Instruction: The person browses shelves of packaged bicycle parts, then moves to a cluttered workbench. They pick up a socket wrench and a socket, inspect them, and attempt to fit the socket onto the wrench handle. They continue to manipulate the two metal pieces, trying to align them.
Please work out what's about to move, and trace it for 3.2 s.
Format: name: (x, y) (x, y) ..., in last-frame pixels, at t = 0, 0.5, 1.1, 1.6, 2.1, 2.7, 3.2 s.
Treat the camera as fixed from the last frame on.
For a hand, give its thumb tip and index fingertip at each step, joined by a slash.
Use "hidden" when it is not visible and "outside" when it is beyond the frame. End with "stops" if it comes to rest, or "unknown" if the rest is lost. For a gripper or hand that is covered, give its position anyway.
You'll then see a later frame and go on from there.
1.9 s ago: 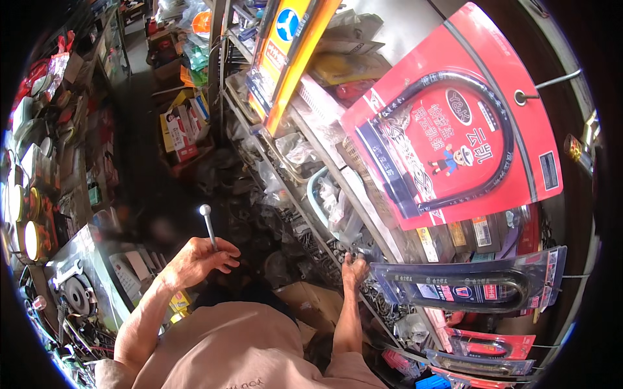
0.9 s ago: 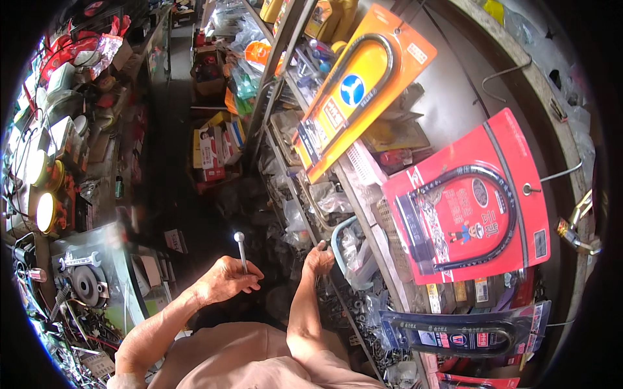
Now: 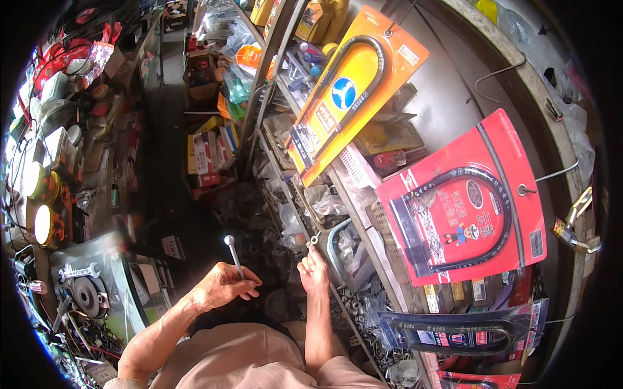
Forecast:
bent silver metal rod with ball end: (237, 261) (239, 260) (236, 258) (230, 258) hidden hidden (207, 255)
left hand: (254, 285)/(259, 284) (254, 283)/(259, 283) (254, 285)/(258, 285) (254, 282)/(259, 268) (244, 280)/(251, 267) (248, 288)/(256, 284) (253, 278)/(254, 278)
right hand: (315, 246)/(307, 245) (318, 248)/(318, 248) (325, 254)/(326, 255) (247, 274)/(242, 266) (273, 274)/(263, 275) (277, 296)/(271, 296) (274, 281)/(270, 280)

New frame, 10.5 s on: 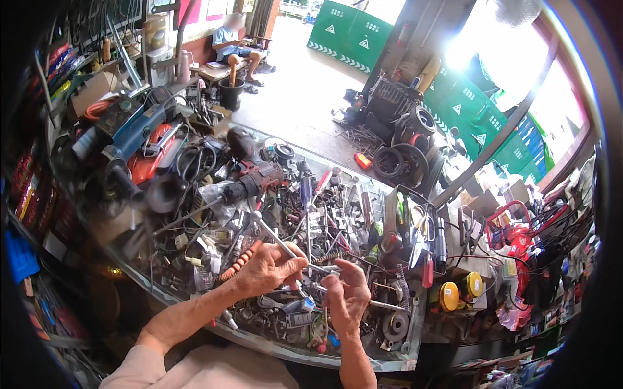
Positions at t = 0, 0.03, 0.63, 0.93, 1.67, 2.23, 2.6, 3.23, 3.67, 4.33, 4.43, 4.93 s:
bent silver metal rod with ball end: (284, 247) (285, 245) (282, 249) (277, 256) (281, 254) (277, 247) (279, 247) (278, 247) (276, 247) (270, 244) (273, 244) (280, 245)
small silver nut: (334, 271) (334, 271) hidden hidden (325, 276) (325, 276) (327, 271) (323, 278) (319, 274) (316, 274) (319, 273) (326, 275)
left hand: (304, 262)/(305, 264) (304, 260)/(306, 262) (300, 263)/(301, 265) (299, 262)/(303, 262) (295, 261)/(287, 228) (293, 257)/(291, 250) (295, 258)/(292, 252) (295, 260)/(292, 253) (291, 256)/(285, 252) (292, 258)/(286, 253) (292, 257)/(286, 252) (296, 258)/(293, 253)
right hand: (334, 273)/(334, 269) (332, 274)/(333, 268) (328, 274)/(325, 282) (321, 278)/(319, 286) (333, 268)/(318, 283) (320, 281)/(323, 271) (327, 275)/(326, 270) (324, 276)/(322, 278) (318, 276)/(317, 272) (318, 275)/(314, 271) (315, 277)/(318, 267) (322, 278)/(323, 271)

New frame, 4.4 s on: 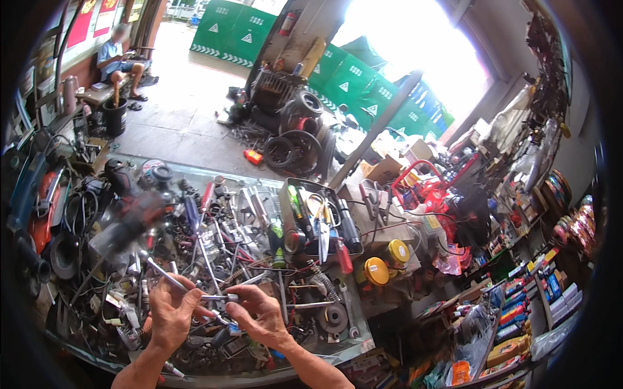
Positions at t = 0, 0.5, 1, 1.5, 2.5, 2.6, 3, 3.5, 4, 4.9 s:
right hand: (229, 303)/(228, 291) (236, 301)/(235, 293) (238, 302)/(238, 294) (236, 301)/(234, 295) (230, 300)/(227, 296) (230, 302)/(228, 296) (235, 303)/(234, 293) (237, 300)/(235, 296) (239, 298)/(236, 298) (235, 299)/(234, 302)

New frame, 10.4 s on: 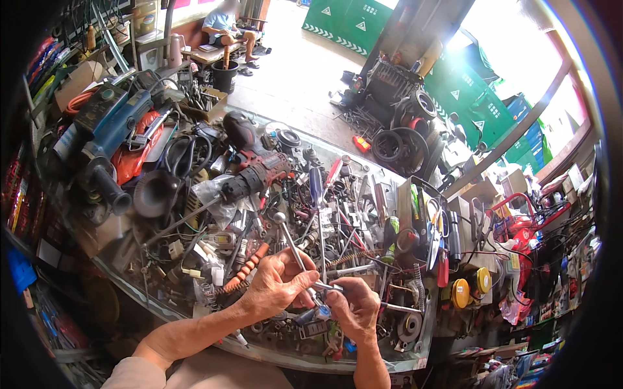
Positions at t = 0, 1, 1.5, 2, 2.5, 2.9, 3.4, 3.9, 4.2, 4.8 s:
bent silver metal rod with ball end: (296, 255) (294, 269) (290, 314) (302, 317) (302, 314) (302, 316) (303, 313) (295, 311) (288, 309) (274, 298)
small silver nut: (337, 289) (323, 294) hidden hidden hidden hidden hidden hidden (310, 294) (310, 293)
long dark hex-head bolt: (260, 226) (260, 226) (260, 226) (260, 226) (260, 226) (261, 222) (266, 207) (332, 229) (348, 241) (345, 251)
left hand: (317, 276)/(313, 271) (314, 296)/(311, 294) (313, 319)/(315, 312) (318, 330)/(316, 325) (318, 326)/(320, 321) (316, 327)/(316, 323) (316, 324)/(319, 321) (314, 322)/(318, 318) (311, 323)/(313, 320) (312, 306)/(301, 310)
right hand: (332, 289)/(332, 287) (325, 296)/(322, 291) (327, 252)/(327, 254) (304, 237)/(310, 232) (261, 225)/(276, 224) (272, 219)/(284, 217) (278, 218)/(290, 215) (350, 254)/(334, 241) (354, 268)/(337, 251) (352, 272)/(335, 259)

